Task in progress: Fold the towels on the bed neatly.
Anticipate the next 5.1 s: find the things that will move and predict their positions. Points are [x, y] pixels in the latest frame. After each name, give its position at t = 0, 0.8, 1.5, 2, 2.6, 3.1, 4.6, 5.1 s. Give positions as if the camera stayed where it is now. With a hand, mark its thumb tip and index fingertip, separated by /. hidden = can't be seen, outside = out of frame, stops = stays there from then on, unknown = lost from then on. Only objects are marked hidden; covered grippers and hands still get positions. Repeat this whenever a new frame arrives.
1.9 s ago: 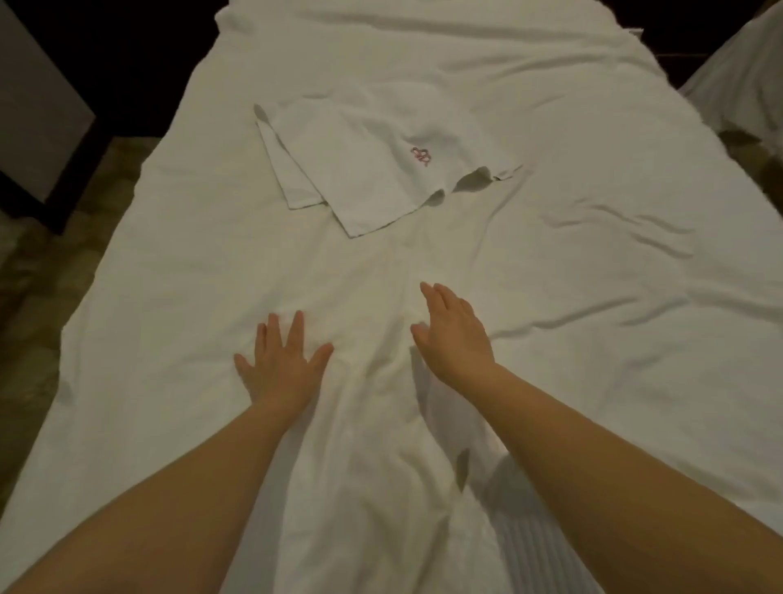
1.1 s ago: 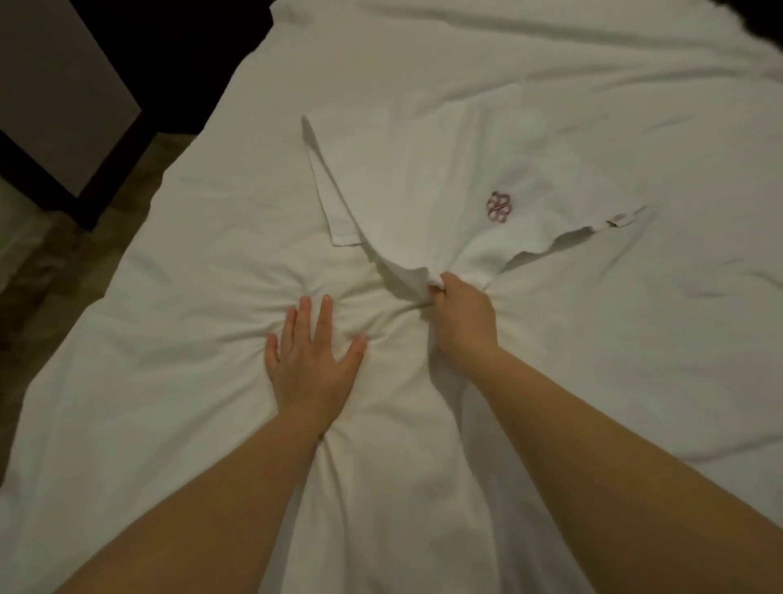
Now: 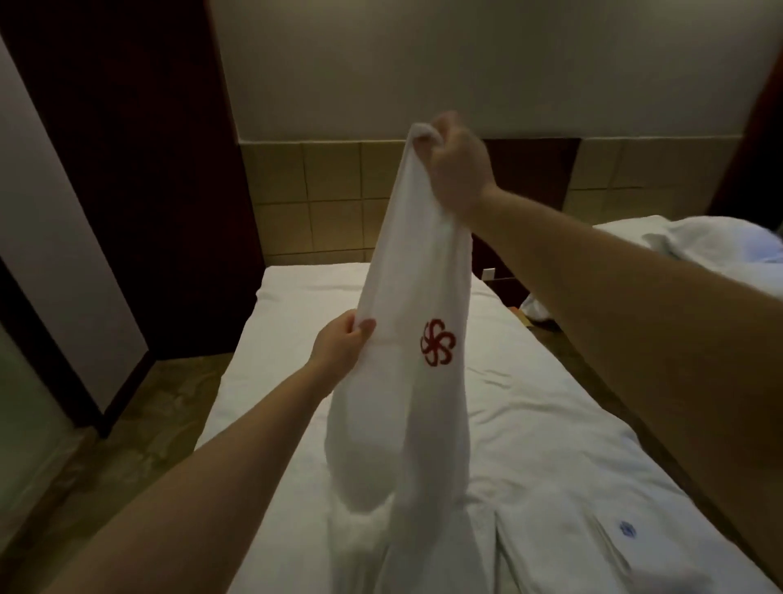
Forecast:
white towel with red flower logo: [404, 343] outside outside outside outside outside outside outside
left hand: [372, 314]/[375, 321] outside outside outside outside [644, 541]/[648, 532] outside outside
right hand: [421, 124]/[422, 130] outside outside outside outside outside outside outside

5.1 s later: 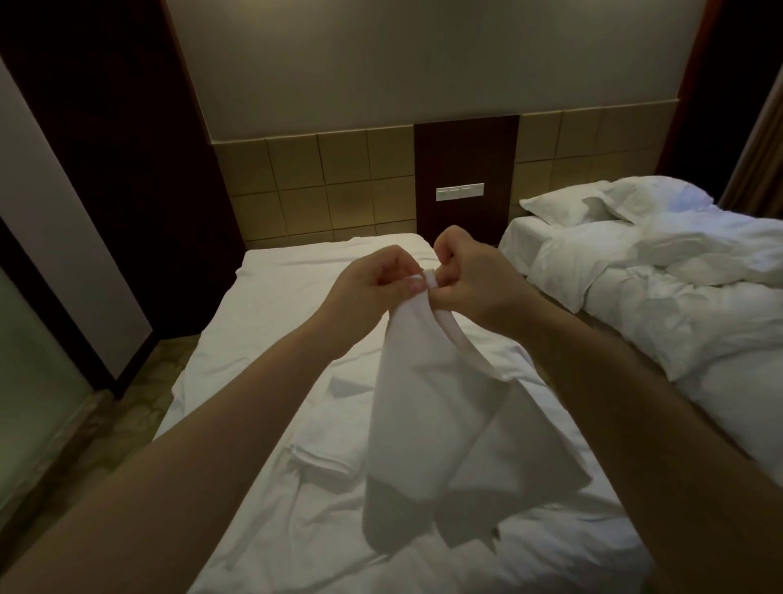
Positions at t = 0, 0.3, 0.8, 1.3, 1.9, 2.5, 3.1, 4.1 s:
white towel with red flower logo: [453, 429] [487, 424] [391, 404] [334, 345] [304, 323] [286, 439] [297, 489] [326, 539]
left hand: [418, 283]/[420, 284] [458, 289]/[461, 292] [361, 249]/[361, 253] [237, 249]/[238, 251] [209, 264]/[210, 267] [139, 363]/[139, 362] [202, 431]/[203, 421] outside
right hand: [415, 290]/[434, 266] [461, 299]/[486, 292] [450, 469]/[446, 435] [406, 296]/[430, 301] [381, 262]/[390, 262] [391, 342]/[394, 336] [372, 398]/[372, 388] [409, 543]/[412, 542]

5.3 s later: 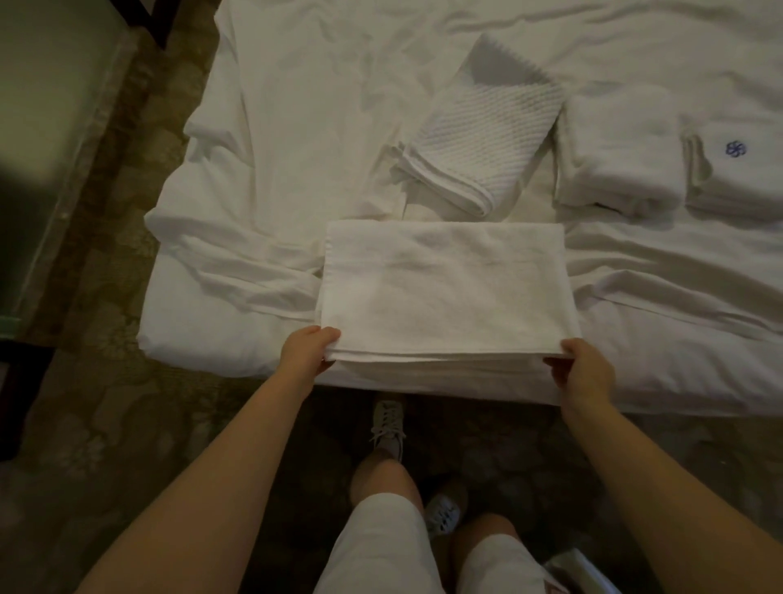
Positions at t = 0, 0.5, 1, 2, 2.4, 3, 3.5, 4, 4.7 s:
white towel with red flower logo: [447, 290] [440, 293] [436, 293] [583, 64] [736, 12] outside outside [635, 130] [659, 124]
left hand: [336, 332]/[337, 333] [341, 327]/[315, 324] [332, 323]/[326, 317] [512, 21]/[525, 102] [683, 21]/[659, 27] outside outside/[780, 22] [606, 132]/[566, 128] [598, 111]/[565, 102]
right hand: [559, 343]/[556, 345] [538, 357]/[540, 358] [534, 350]/[536, 350] [494, 136]/[541, 92] [704, 12]/outside outside outside [618, 87]/[611, 76] [679, 87]/[686, 88]

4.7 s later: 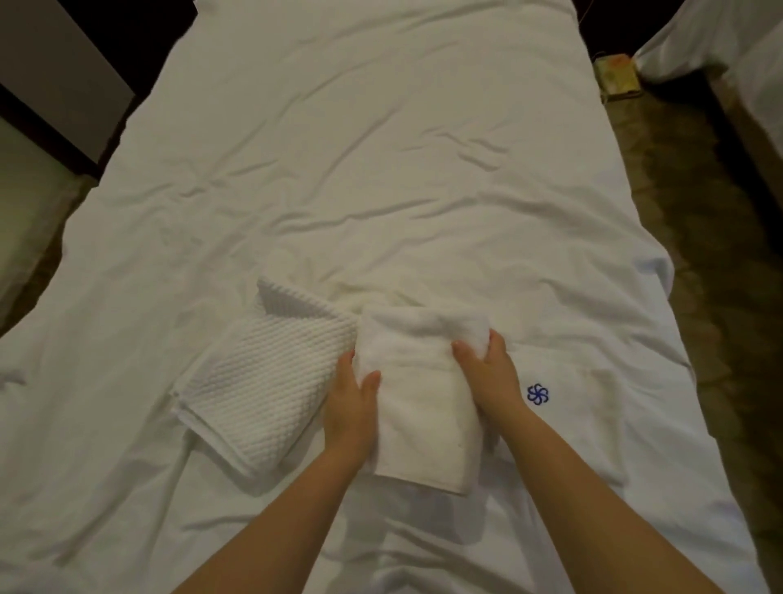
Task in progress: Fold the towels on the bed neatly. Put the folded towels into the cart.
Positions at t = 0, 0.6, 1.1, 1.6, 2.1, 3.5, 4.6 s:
left hand: [371, 367]/[346, 347] [409, 376]/[398, 349] [292, 353]/[287, 307] unknown
right hand: [457, 338]/[483, 321] [421, 371]/[426, 341] [408, 315]/[420, 250] unknown

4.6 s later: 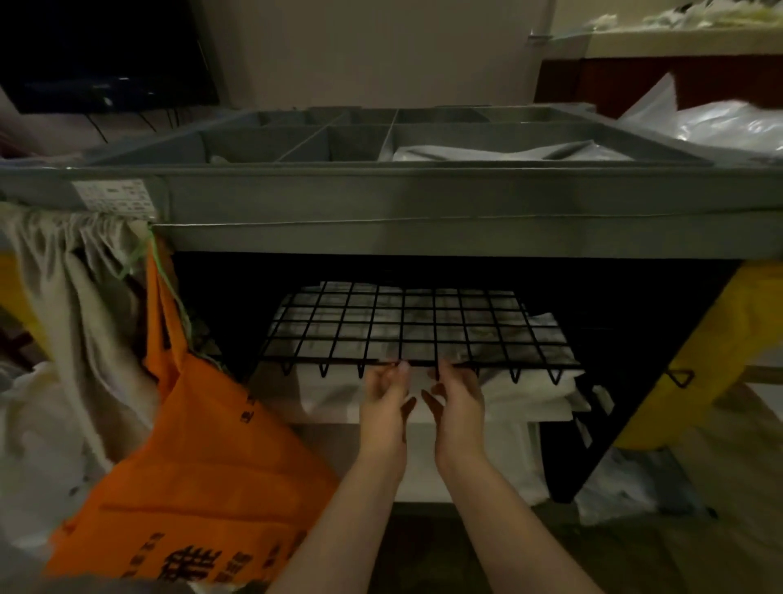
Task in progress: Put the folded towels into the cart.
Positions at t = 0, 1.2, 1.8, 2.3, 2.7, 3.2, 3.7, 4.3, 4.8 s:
black wire shelf: [416, 328] [427, 395] [400, 391] stops
orange tote bag: [196, 478] [196, 478] outside outside [9, 469] [1, 434] stops
left hand: [408, 369]/[408, 367] outside outside/[107, 545] outside outside outside unknown
right hand: [438, 364]/[434, 365] outside outside/[135, 578] outside outside outside unknown

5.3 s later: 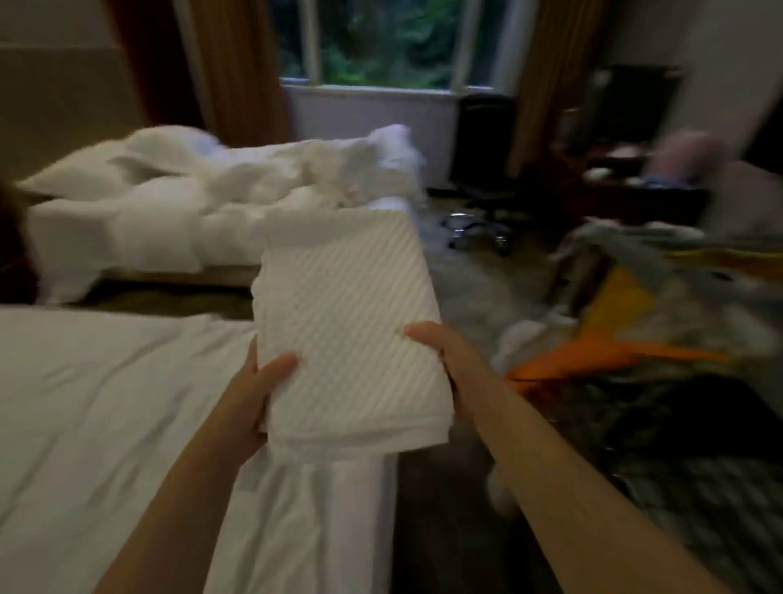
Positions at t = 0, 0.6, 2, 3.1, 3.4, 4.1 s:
white towel with red flower logo: [224, 416] [224, 416] [224, 416] [218, 428] [213, 429] [349, 265]
white waffle-textured towel: [349, 331] [687, 467] [660, 414] stops
plain white folded towel: hidden hidden hidden [263, 448] [249, 453] [371, 329]
left hand: [305, 365]/[296, 325] [655, 415]/[641, 395] [519, 341]/[514, 330] [203, 435]/[166, 470] [198, 435]/[159, 474] [311, 265]/[268, 257]
right hand: [399, 335]/[401, 320] [738, 501]/[734, 491] [545, 353]/[541, 353] [243, 402]/[260, 403] [227, 406]/[246, 416] [389, 271]/[392, 274]

